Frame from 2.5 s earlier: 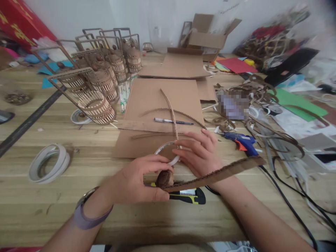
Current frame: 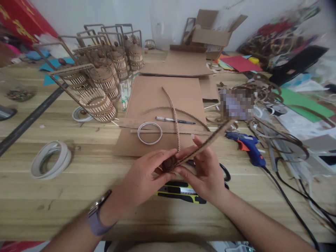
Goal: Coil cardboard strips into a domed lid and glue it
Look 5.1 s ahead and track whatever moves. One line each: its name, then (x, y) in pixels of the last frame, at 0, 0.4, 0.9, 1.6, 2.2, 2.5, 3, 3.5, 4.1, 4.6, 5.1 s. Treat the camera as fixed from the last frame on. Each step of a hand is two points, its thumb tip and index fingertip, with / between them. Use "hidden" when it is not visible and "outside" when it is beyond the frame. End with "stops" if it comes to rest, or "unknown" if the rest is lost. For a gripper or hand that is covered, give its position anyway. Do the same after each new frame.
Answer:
coiled corrugated cardboard strip: (170, 164) (167, 160) (171, 164) (170, 165) (170, 165) (169, 166) (173, 166) (171, 167) (173, 170) (174, 172) (169, 162)
small white tape piece: (193, 137) (187, 152) (182, 165) (177, 160) (176, 164) (176, 165) (179, 165) (178, 166) (180, 169) (181, 172) (174, 161)
left hand: (169, 171)/(177, 151) (165, 169)/(172, 151) (169, 171)/(177, 155) (170, 173)/(176, 155) (167, 171)/(175, 154) (165, 170)/(173, 155) (168, 178)/(175, 156) (172, 166)/(166, 160) (172, 169)/(172, 167) (173, 171)/(170, 166) (170, 162)/(162, 158)
right hand: (176, 168)/(192, 136) (193, 169)/(190, 155) (185, 166)/(184, 166) (176, 165)/(177, 159) (175, 169)/(174, 162) (174, 171)/(172, 162) (176, 171)/(172, 160) (175, 173)/(172, 159) (179, 164)/(179, 170) (177, 164)/(181, 169) (175, 164)/(177, 164)

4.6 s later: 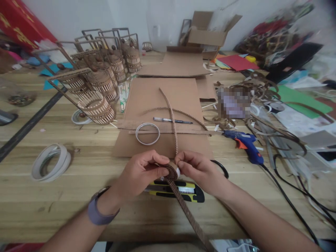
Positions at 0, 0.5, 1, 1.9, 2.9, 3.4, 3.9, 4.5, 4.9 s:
coiled corrugated cardboard strip: (171, 172) (166, 162) (163, 156) (165, 158) (164, 157) (167, 159) (168, 161) (162, 154) (161, 154)
small white tape piece: (177, 172) (172, 161) (168, 154) (170, 154) (169, 152) (172, 155) (219, 129) hidden hidden
left hand: (170, 170)/(167, 165) (166, 161)/(159, 158) (163, 154)/(159, 152) (166, 158)/(161, 155) (166, 156)/(162, 154) (169, 158)/(164, 157) (168, 160)/(163, 158) (163, 154)/(158, 151) (163, 153)/(157, 150)
right hand: (174, 163)/(178, 169) (172, 163)/(175, 164) (176, 159)/(173, 160) (175, 160)/(172, 165) (176, 160)/(171, 163) (180, 160)/(177, 164) (224, 134)/(225, 134) (201, 141)/(194, 138) (181, 176)/(181, 177)

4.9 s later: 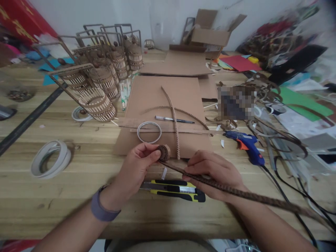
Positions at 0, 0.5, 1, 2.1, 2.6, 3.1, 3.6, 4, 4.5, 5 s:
coiled corrugated cardboard strip: (163, 153) (170, 165) (177, 179) (174, 166) (174, 162) (174, 162) (176, 161) (174, 160) stops
left hand: (165, 152)/(159, 149) (170, 163)/(163, 160) (172, 178)/(168, 176) (167, 174)/(172, 171) unknown
right hand: (184, 176)/(184, 177) (190, 171)/(192, 171) (184, 176)/(188, 174) (177, 167)/(183, 173) (178, 160)/(190, 166) (182, 162)/(187, 167) (184, 163)/(182, 160) (176, 164)/(180, 166) (174, 164)/(173, 161) (178, 159)/(177, 162)

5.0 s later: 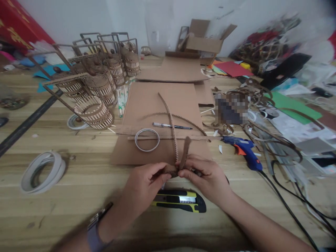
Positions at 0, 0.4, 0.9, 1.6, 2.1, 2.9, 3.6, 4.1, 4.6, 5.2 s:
coiled corrugated cardboard strip: (171, 170) (171, 172) (171, 170) (173, 168) (173, 169) (172, 167) (172, 165) (171, 173) (173, 180) (167, 176)
left hand: (168, 174)/(172, 176) (166, 177)/(173, 179) (167, 174)/(171, 175) (166, 172)/(172, 166) (165, 172)/(172, 170) (163, 171)/(171, 165) (164, 168)/(169, 159) (169, 178)/(174, 154) (171, 186)/(181, 160) (173, 183)/(176, 158)
right hand: (177, 169)/(176, 171) (176, 176)/(174, 177) (176, 172)/(177, 174) (178, 169)/(181, 173) (178, 170)/(176, 173) (179, 170)/(177, 171) (179, 167)/(179, 170) (171, 174)/(177, 180) (165, 188)/(181, 185) (183, 152)/(181, 155)

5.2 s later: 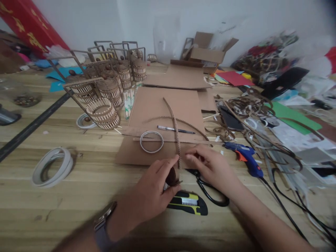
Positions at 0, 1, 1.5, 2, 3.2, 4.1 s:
coiled corrugated cardboard strip: (171, 177) (177, 185) (174, 185) (173, 183) (177, 187) (170, 171)
thin white tape roll: (152, 141) (150, 140) (169, 153) (169, 152) (170, 152) (155, 152)
small white tape piece: hidden hidden hidden (187, 153) (188, 159) (180, 165)
left hand: (177, 184)/(181, 160) (187, 198)/(185, 173) (180, 199)/(180, 174) (178, 193)/(178, 171) (186, 202)/(182, 175) (173, 183)/(177, 161)
right hand: (187, 155)/(185, 158) (158, 149)/(157, 148) (183, 160)/(179, 153) (192, 154)/(193, 141) (190, 155)/(189, 158) (185, 168)/(181, 165)

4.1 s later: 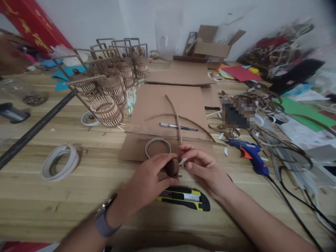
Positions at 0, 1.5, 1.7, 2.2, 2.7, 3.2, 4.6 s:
small white tape piece: (182, 161) (178, 167) (177, 166) (179, 167) (177, 168) (175, 158) (176, 158)
left hand: (175, 179)/(179, 158) (176, 180)/(178, 156) (175, 181)/(176, 157) (175, 182)/(177, 158) (172, 178)/(175, 156) (174, 172)/(173, 153) (171, 164)/(173, 151)
right hand: (187, 164)/(183, 161) (178, 168)/(178, 165) (177, 168)/(175, 164) (179, 171)/(179, 166) (178, 172)/(172, 162) (176, 168)/(172, 157) (180, 164)/(177, 164)

